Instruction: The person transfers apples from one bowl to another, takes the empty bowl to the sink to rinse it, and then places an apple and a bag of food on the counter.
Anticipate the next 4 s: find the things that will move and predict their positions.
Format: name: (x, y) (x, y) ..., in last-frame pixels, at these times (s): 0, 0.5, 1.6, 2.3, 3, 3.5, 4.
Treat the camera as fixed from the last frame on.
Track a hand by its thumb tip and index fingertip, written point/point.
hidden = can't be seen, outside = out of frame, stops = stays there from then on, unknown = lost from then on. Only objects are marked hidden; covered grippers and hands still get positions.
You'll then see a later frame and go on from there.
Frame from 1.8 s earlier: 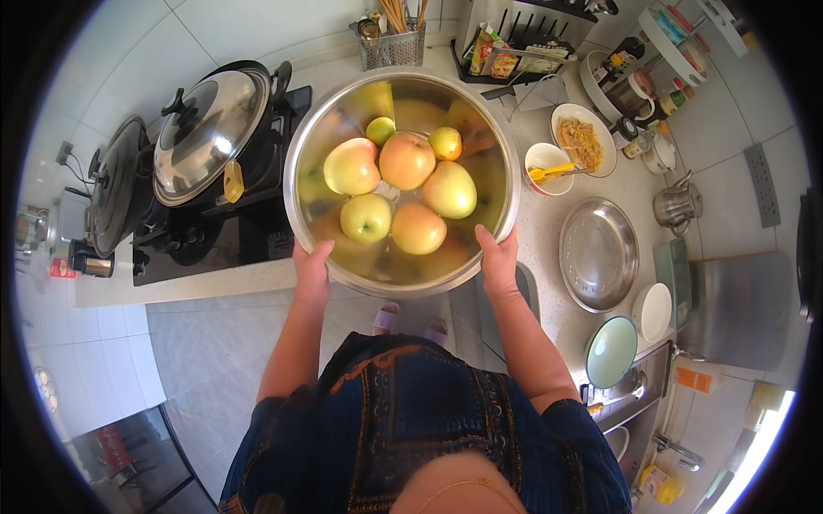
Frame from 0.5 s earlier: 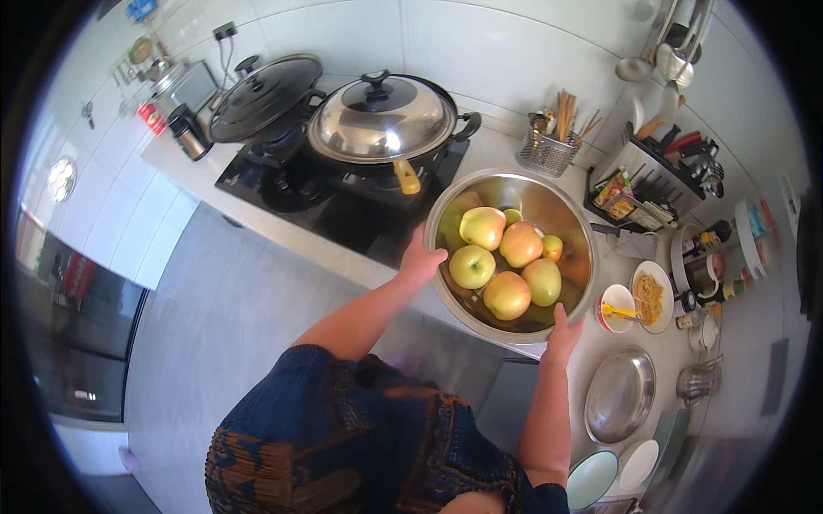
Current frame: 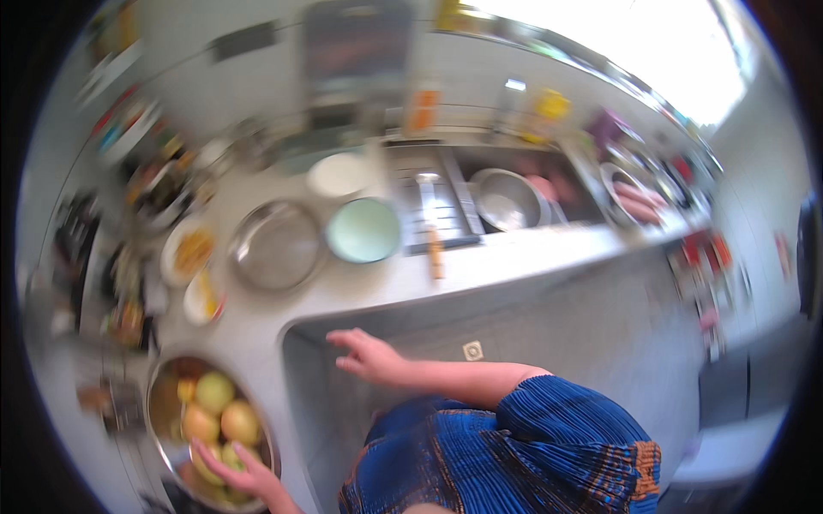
left hand: (229, 446)/(196, 443) (453, 333)/(450, 301) (671, 309)/(676, 306) (695, 276)/(696, 273) (718, 261)/(719, 258) (713, 225)/(715, 221) (710, 207)/(711, 203)
right hand: (340, 364)/(331, 336) (515, 377)/(513, 359) (653, 368)/(653, 367) (701, 300)/(700, 297) (717, 292)/(717, 290) (733, 224)/(735, 220) (735, 186)/(735, 180)

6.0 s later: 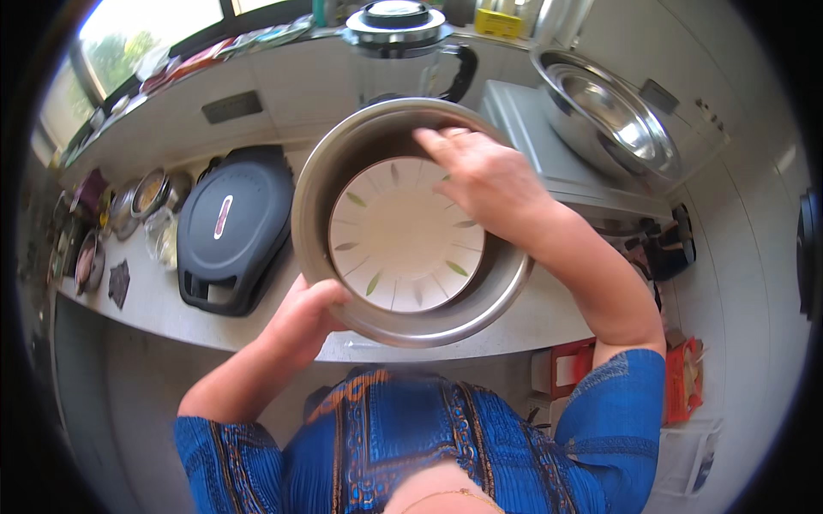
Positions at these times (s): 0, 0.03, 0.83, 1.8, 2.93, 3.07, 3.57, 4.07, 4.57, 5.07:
smaller steel bowl: (411, 222) (409, 224) (356, 217) (334, 213) (185, 314) (163, 347) (134, 403) (131, 442) (96, 416) (81, 399)
white plate with leaf pattern: (406, 235) (406, 236) (584, 49) (608, 108) hidden hidden hidden hidden hidden hidden
left hand: (343, 294)/(355, 262) (344, 295)/(356, 264) (316, 291)/(326, 269) (304, 304)/(304, 286) (192, 395)/(195, 388) (175, 416)/(178, 405) (152, 441)/(152, 430) (149, 465)/(152, 459) (108, 438)/(111, 433) (84, 414)/(87, 411)
right hand: (443, 199)/(422, 150) (436, 186)/(418, 141) (641, 56)/(649, 44) (637, 127)/(635, 120) unknown

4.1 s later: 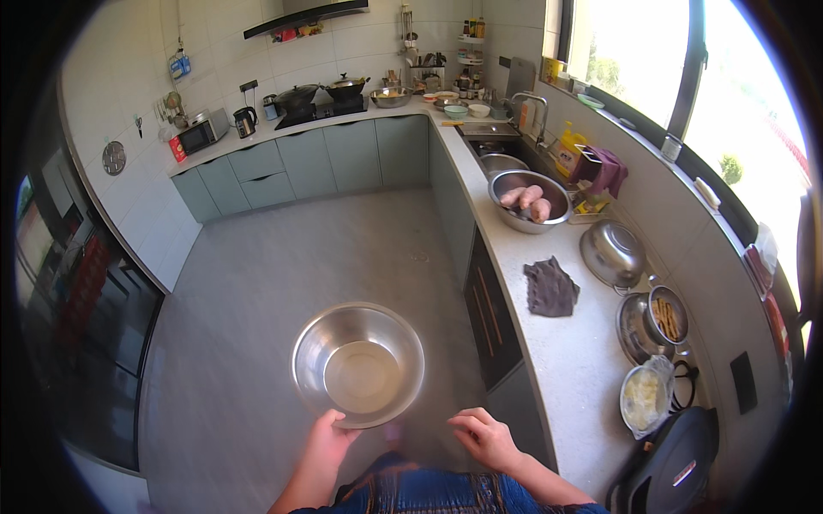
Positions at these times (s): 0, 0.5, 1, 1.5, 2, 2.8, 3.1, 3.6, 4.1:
smaller steel bowl: (359, 365) (349, 249) (350, 193) (354, 151) (369, 129) (367, 119) stops
yellow-green apple with pink blush: hidden hidden hidden (402, 97) (402, 97) (402, 97) (406, 105) (392, 82) (362, 114)
left hand: (340, 412)/(347, 402) (329, 282)/(336, 281) (334, 209)/(340, 212) (342, 161)/(346, 165) (358, 134)/(362, 139) (357, 120)/(358, 126) stops
right hand: (459, 434)/(455, 424) (416, 298)/(413, 289) (393, 195)/(390, 190) (398, 155)/(396, 154) (402, 124)/(401, 122) (403, 99)/(409, 92) (400, 106)/(407, 103) (391, 82)/(393, 82) (366, 115)/(358, 111)

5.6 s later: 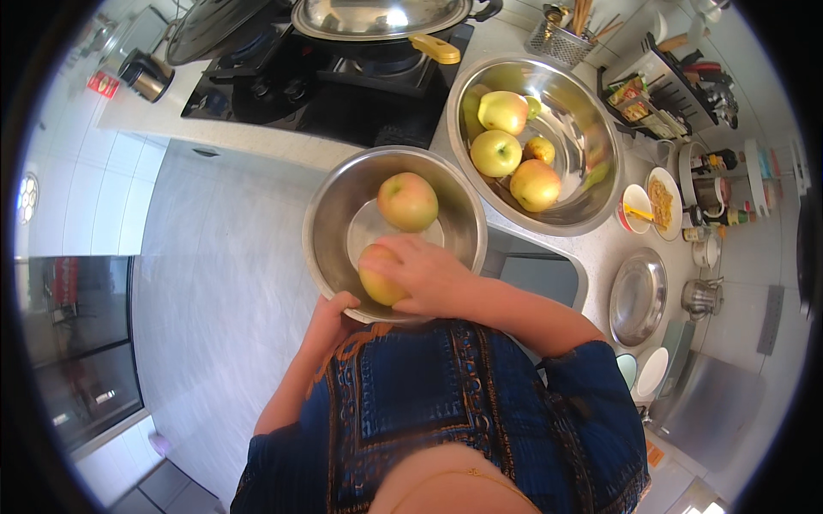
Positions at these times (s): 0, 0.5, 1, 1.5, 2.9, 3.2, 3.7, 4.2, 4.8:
yellow-green apple with pink blush: (408, 202) (397, 200) (395, 203) (396, 195) (397, 205) (395, 204) (388, 198) (381, 191) (384, 208)
red-orange apple: (385, 274) (374, 265) (378, 264) (374, 266) (374, 277) (372, 276) (368, 271) (369, 278) (371, 281)
orange-yellow apple: (535, 185) (532, 183) (504, 190) (433, 237) (431, 254) (429, 250) (424, 243) (429, 255) (428, 258)
green apple: (495, 153) (495, 153) (495, 153) (495, 153) (345, 228) (343, 227) (339, 224) (340, 227) (344, 232)
large yellow-green apple: (503, 113) (503, 113) (503, 113) (503, 113) (503, 113) (492, 111) (469, 149) (395, 219) (427, 212)
right hand: (396, 306)/(372, 262) (522, 205)/(535, 162) (492, 223)/(518, 161) (441, 250)/(440, 207) (459, 134)/(469, 95) (486, 132)/(490, 89) (471, 169)/(478, 113) (538, 146)/(548, 117) (529, 116)/(539, 97)

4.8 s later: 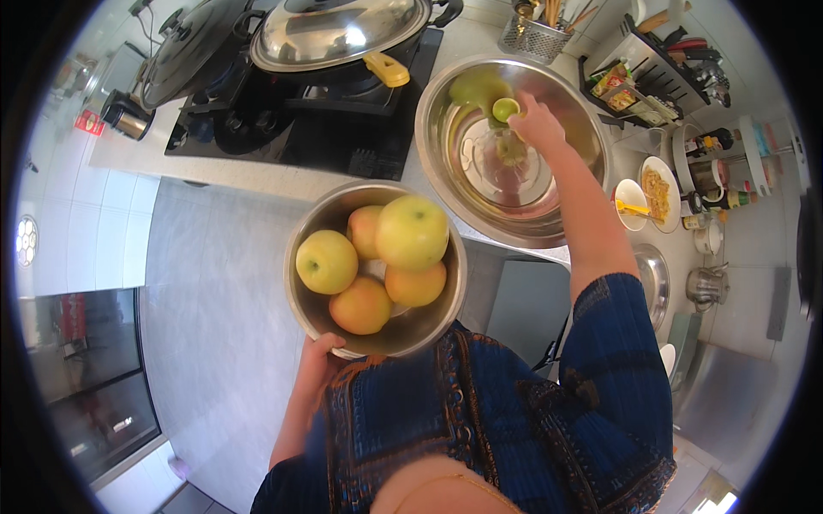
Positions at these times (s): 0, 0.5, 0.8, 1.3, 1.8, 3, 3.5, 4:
smaller steel bowl: (374, 270) (377, 268) (374, 266) (376, 270) (376, 273) (448, 421) (461, 503) outside
yellow-green apple with pink blush: (368, 231) (369, 231) (366, 231) (369, 233) (369, 236) (483, 412) (485, 506) outside
red-orange apple: (360, 306) (362, 305) (360, 303) (358, 302) (357, 305) (421, 414) (453, 496) (440, 512)
orange-yellow apple: (415, 280) (415, 277) (406, 271) (414, 277) (413, 281) (439, 445) (441, 512) outside
green apple: (327, 262) (328, 260) (327, 259) (329, 262) (333, 260) (454, 383) (489, 474) (470, 505)
large yellow-green apple: (411, 233) (420, 227) (414, 217) (419, 227) (419, 231) (474, 438) outside outside
small green fruit: (505, 111) (519, 102) (408, 284) (373, 331) (372, 333) (390, 410) (431, 481) (432, 496)
small yellow-orange fruit: (532, 145) (527, 133) (441, 287) (408, 317) (405, 320) (404, 438) (424, 499) (410, 509)
left hand: (341, 340)/(343, 310) (345, 337)/(342, 307) (345, 334)/(342, 304) (345, 338)/(341, 307) (343, 341)/(339, 312) (387, 395)/(400, 385) (432, 495)/(467, 476) (432, 506)/(468, 495)
right hand: (514, 120)/(523, 99) (515, 115)/(522, 99) (426, 306)/(395, 249) (467, 224)/(458, 202) (461, 206)/(436, 217) (492, 464)/(488, 450) outside/(464, 513) outside

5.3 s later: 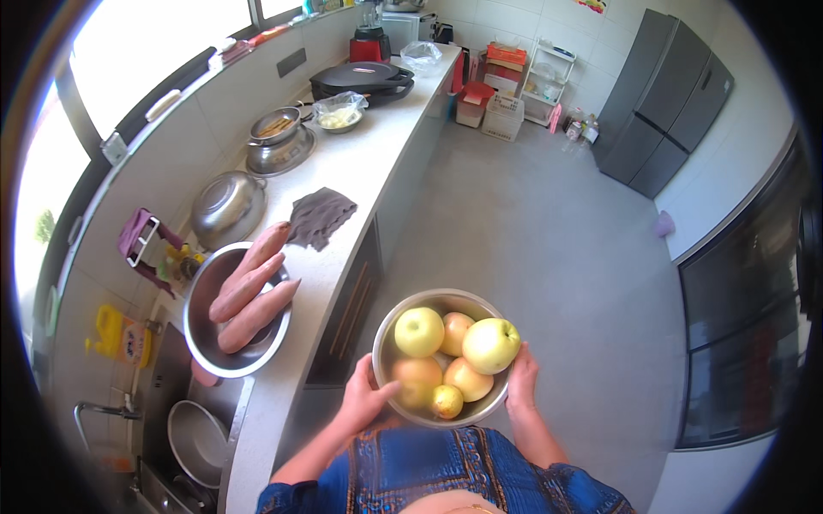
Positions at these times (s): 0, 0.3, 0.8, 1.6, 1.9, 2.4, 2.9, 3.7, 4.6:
smaller steel bowl: (444, 357) (465, 297) (444, 209) (385, 208) (379, 249) (452, 425) (475, 505) outside outside
yellow-green apple with pink blush: (455, 333) (477, 274) (444, 188) (367, 194) (353, 240) (419, 437) outside outside hidden
red-orange apple: (417, 375) (438, 309) (427, 228) (389, 233) (395, 272) (484, 437) (507, 502) outside outside
orange-yellow apple: (468, 378) (485, 316) (468, 217) (406, 196) (396, 227) (451, 387) (461, 482) outside outside
green apple: (419, 332) (445, 270) (418, 198) (358, 219) (358, 274) (451, 461) outside outside outside
large yellow-green apple: (491, 346) (510, 287) (477, 186) (388, 170) (368, 215) (450, 416) (474, 499) outside outside
small green fruit: (410, 396) (433, 328) (435, 244) (409, 236) (418, 270) (500, 417) (515, 484) outside outside
small yellow-orange fruit: (446, 401) (464, 338) (462, 240) (420, 213) (418, 244) (487, 393) (496, 471) outside outside
left hand: (399, 386)/(378, 356) (422, 307)/(402, 288) (415, 226)/(394, 228) (398, 232)/(363, 257) (410, 278)/(384, 303) (505, 446)/(485, 459) (529, 508)/(517, 513) outside outside
right hand: (526, 341)/(506, 343) (543, 293)/(524, 295) (504, 180)/(488, 191) (394, 145)/(384, 167) (372, 191)/(363, 202) (424, 384)/(382, 382) (406, 492)/(401, 492) outside unknown

